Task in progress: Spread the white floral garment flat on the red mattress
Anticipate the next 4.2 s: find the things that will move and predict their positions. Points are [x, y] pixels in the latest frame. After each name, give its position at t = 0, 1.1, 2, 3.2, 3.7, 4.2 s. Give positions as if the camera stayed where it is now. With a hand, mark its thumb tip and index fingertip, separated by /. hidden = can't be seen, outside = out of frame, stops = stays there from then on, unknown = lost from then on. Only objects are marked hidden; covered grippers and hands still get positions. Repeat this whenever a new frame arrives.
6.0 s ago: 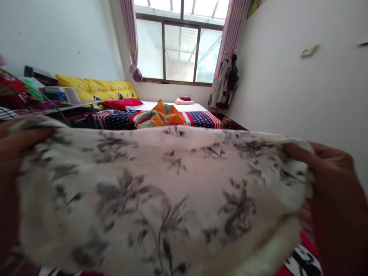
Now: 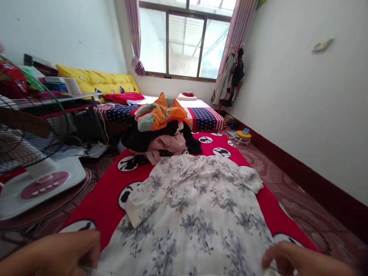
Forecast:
white floral garment: [193, 219] [193, 202] [192, 224] [188, 237] [187, 234] [188, 234]
left hand: [84, 272]/[95, 264] [162, 165]/[167, 161] [167, 189]/[165, 193] [188, 196]/[190, 196] [184, 190]/[185, 190] [188, 199]/[187, 200]
right hand: outside/[263, 261] [228, 167]/[226, 165] [231, 189]/[227, 187] [212, 196]/[217, 191] [224, 189]/[223, 186] [211, 185]/[217, 178]

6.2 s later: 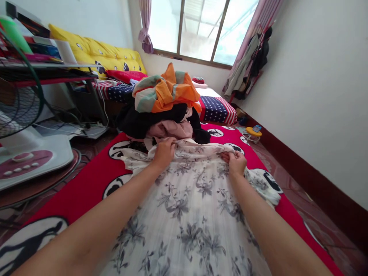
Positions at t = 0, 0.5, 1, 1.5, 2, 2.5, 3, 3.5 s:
white floral garment: [190, 209] [192, 214] [195, 225] [193, 236] [193, 247] stops
left hand: [175, 146]/[177, 141] [185, 166]/[188, 157] [176, 174]/[178, 163] [152, 191]/[156, 175] [143, 192]/[145, 176] stops
right hand: [227, 151]/[228, 150] [189, 179]/[184, 169] [239, 176]/[239, 169] [259, 197]/[260, 188] stops

